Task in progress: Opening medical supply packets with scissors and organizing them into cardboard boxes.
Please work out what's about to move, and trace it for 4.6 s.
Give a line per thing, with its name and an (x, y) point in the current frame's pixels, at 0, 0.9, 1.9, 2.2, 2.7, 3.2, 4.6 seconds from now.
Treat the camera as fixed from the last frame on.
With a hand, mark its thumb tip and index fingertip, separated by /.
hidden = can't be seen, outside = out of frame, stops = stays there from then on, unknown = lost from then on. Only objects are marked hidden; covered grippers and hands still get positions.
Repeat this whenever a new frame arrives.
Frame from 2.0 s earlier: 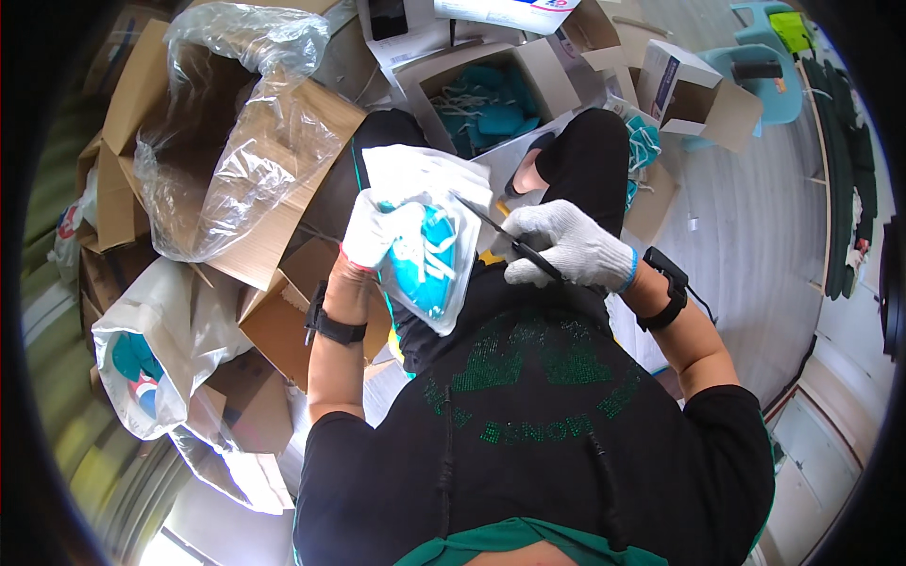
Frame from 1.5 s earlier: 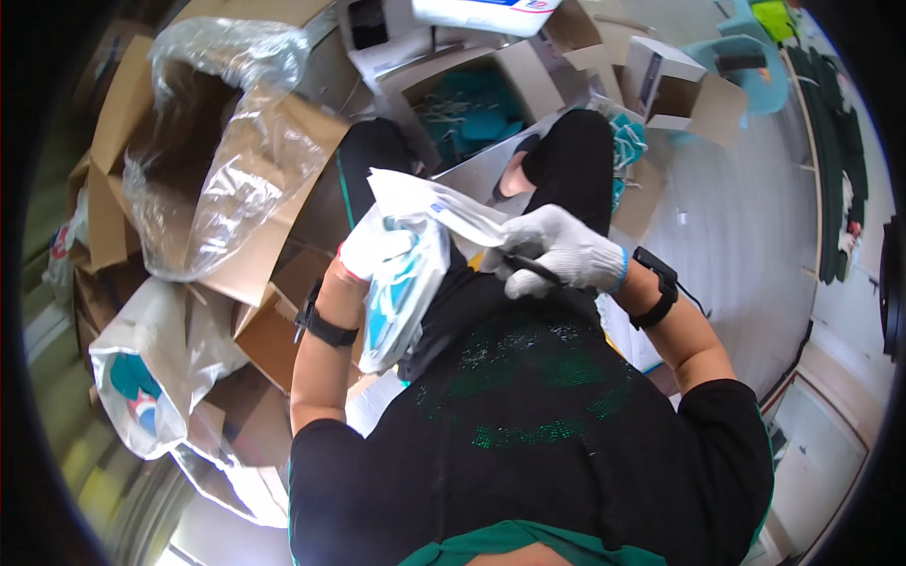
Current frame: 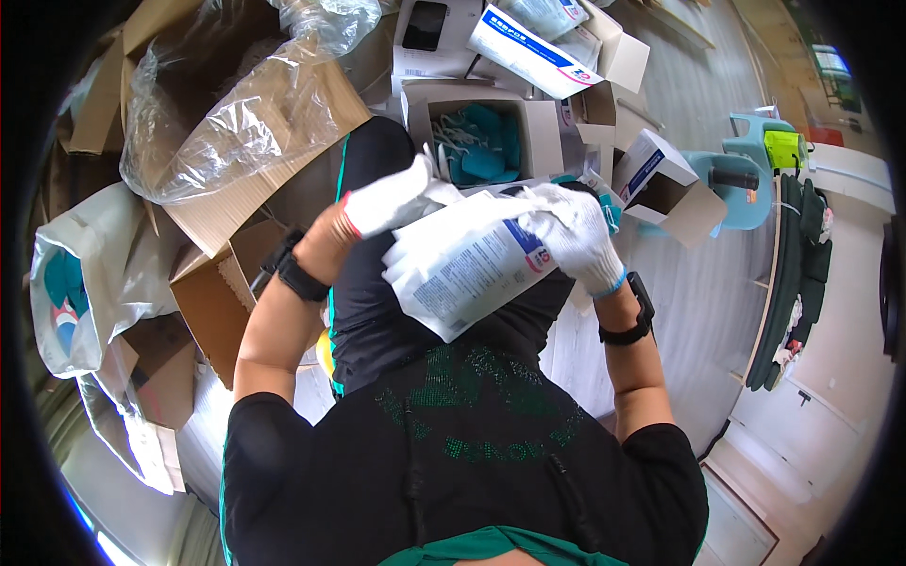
black-handled scissors: hidden (503, 176) (498, 185) (501, 195) (491, 215) (479, 126) (458, 175)
bunch of white mask packets: (470, 259) (518, 222) (482, 239) (487, 255) (488, 259) (507, 200) (508, 170)
left hand: (436, 185)/(468, 205) (524, 181)/(506, 187) (509, 215)/(478, 210) (512, 215)/(484, 223) (500, 224)/(474, 238) (505, 142)/(505, 153) (457, 142)/(455, 127)
right hand: (528, 220)/(523, 205) (550, 125)/(543, 123) (529, 162)/(510, 164) (529, 169)/(513, 169) (521, 163)/(510, 163) (581, 188)/(518, 191) (511, 169)/(516, 175)

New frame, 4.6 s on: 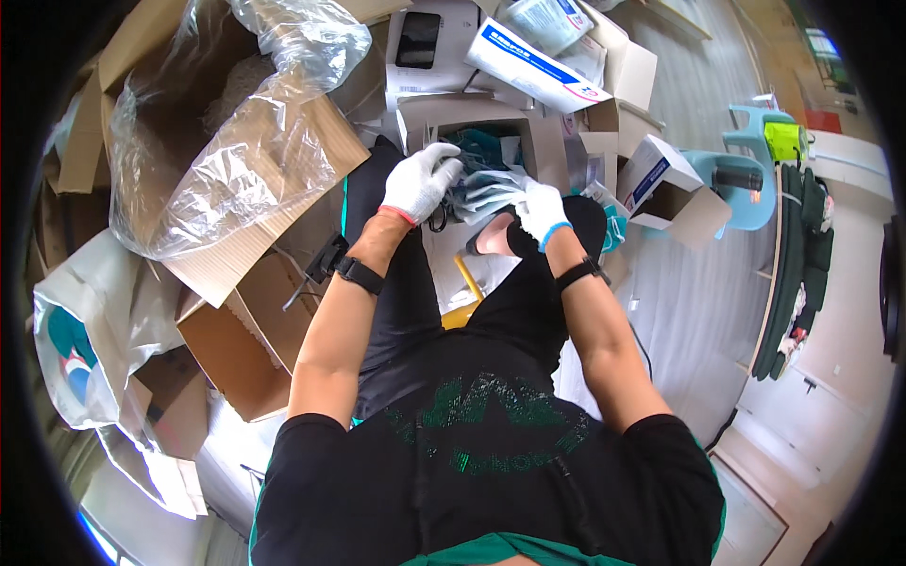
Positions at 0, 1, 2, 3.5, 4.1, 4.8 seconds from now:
black-handled scissors: (440, 212) (430, 216) hidden (439, 232) (431, 237) (459, 227)
bunch of white mask packets: (490, 194) (465, 182) (471, 182) (529, 165) (514, 201) (544, 201)
left hand: (434, 179)/(429, 161) (446, 171)/(436, 154) (418, 150)/(418, 145) (484, 182)/(484, 163) (473, 164)/(483, 169) (495, 174)/(494, 154)
right hand: (491, 187)/(498, 192) (492, 179)/(485, 194) (517, 194)/(517, 188) (579, 213)/(571, 198) (561, 231)/(560, 230) (585, 242)/(588, 231)

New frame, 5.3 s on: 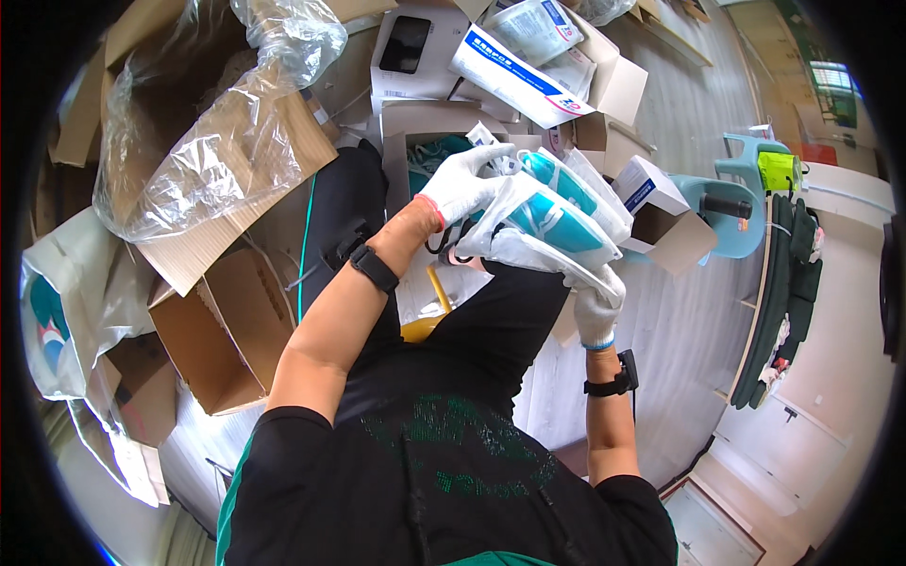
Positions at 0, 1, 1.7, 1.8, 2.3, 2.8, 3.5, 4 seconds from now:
black-handled scissors: (449, 242) hidden hidden hidden (469, 222) (475, 246) (433, 236) (413, 244)
bunch of white mask packets: (549, 215) (616, 231) (591, 226) (585, 226) (601, 228) (590, 234) (628, 194) hidden
teal mask with white straps: (555, 175) (461, 109) (432, 107) stops
teal mask with white straps: (555, 224) (608, 225) (567, 221) (560, 219) (579, 214) (555, 218) (479, 191) (472, 178)
left hand: (509, 178)/(516, 155) (452, 137)/(448, 135) (538, 202)/(543, 194) (531, 196)/(533, 188) (498, 151)/(498, 145) (530, 189)/(529, 184) (456, 177)/(440, 156) (444, 182)/(448, 181)
right hand: (588, 275)/(576, 264) (636, 288)/(622, 286) (607, 270)/(589, 266) (604, 271)/(585, 270) (621, 279)/(608, 275) (609, 280)/(596, 278) (645, 256)/(639, 244) outside

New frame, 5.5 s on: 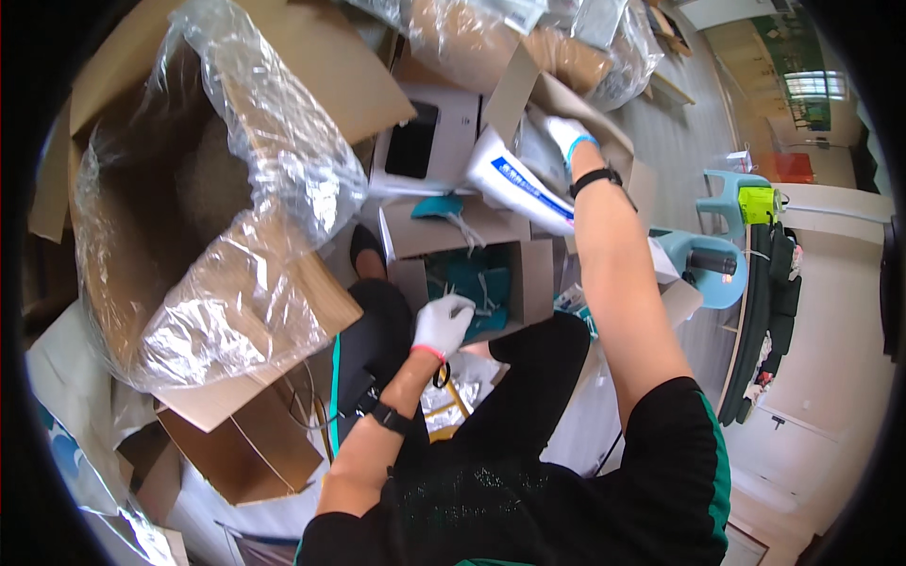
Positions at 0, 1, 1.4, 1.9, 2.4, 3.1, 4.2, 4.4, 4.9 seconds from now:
bunch of white mask packets: hidden (551, 145) (563, 145) (556, 139) (559, 145) (572, 143) (520, 418) (509, 450) (507, 473)
left hand: (469, 309)/(469, 305) (473, 311)/(475, 308) (468, 313)/(467, 309) (472, 313)/(472, 308) (476, 310)/(477, 308) (473, 308)/(472, 303) (499, 377)/(501, 373) (489, 412)/(485, 410) (496, 453)/(508, 418)
right hand: (531, 106)/(544, 111) (574, 111)/(574, 109) (592, 132)/(589, 119) (572, 118)/(572, 105) (565, 117)/(568, 109) (578, 111)/(581, 102) (560, 404)/(574, 378) (550, 436)/(567, 412) (558, 441)/(552, 429)

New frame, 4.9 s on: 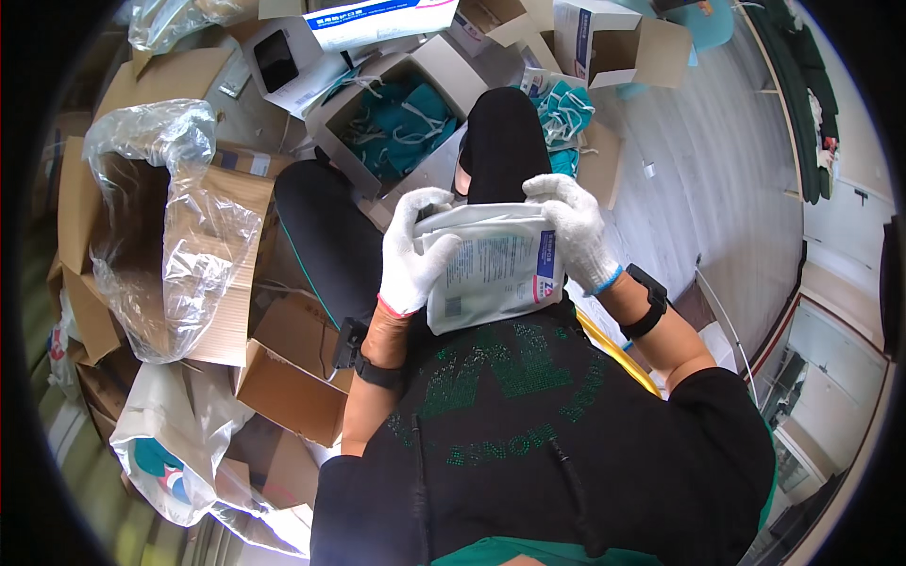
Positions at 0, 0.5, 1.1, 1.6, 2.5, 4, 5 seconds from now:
black-handled scissors: hidden hidden hidden hidden hidden (362, 333) (405, 182)
bunch of white mask packets: (490, 265) (493, 262) (495, 262) (500, 267) (504, 282) (250, 236) (332, 227)
left hand: (450, 239)/(438, 192) (430, 224)/(429, 197) (431, 229)/(426, 215) (455, 209)/(462, 212) (481, 270)/(479, 253) (271, 247)/(282, 244) (344, 278)/(347, 265)
right hand: (545, 204)/(530, 194) (536, 229)/(541, 208) (541, 229)/(532, 212) (538, 220)/(529, 217) (559, 241)/(557, 224) (358, 323)/(356, 306) (397, 182)/(398, 192)

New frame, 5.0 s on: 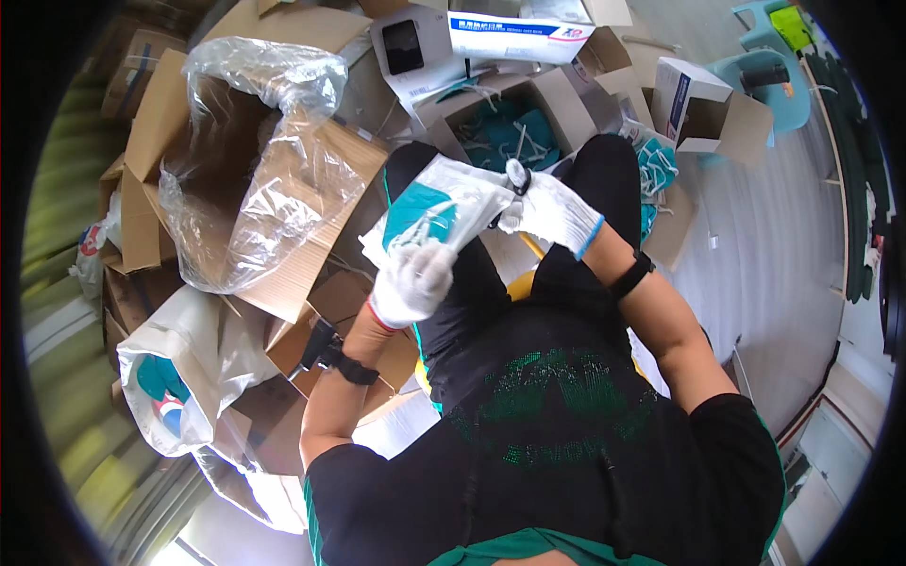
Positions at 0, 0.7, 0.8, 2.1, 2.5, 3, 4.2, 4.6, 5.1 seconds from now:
black-handled scissors: (511, 195) (475, 190) (479, 190) (503, 194) (520, 183) (564, 184) (540, 253) (548, 254) hidden
bunch of white mask packets: (436, 215) (444, 263) (453, 265) (493, 259) (497, 259) (471, 248) (456, 254) (408, 238) (528, 263)
left hand: (435, 265)/(447, 252) (451, 234)/(404, 186) (461, 242)/(428, 198) (508, 252)/(477, 237) (508, 250)/(480, 241) (464, 225)/(461, 216) (443, 219)/(441, 207) (408, 201)/(421, 183) (509, 211)/(530, 205)
right hand: (503, 193)/(502, 202) (478, 231)/(478, 198) (482, 229)/(482, 195) (503, 236)/(499, 193) (508, 222)/(510, 193) (547, 186)/(553, 164) (546, 292)/(550, 265) (559, 302)/(557, 265) (537, 267)/(535, 246)

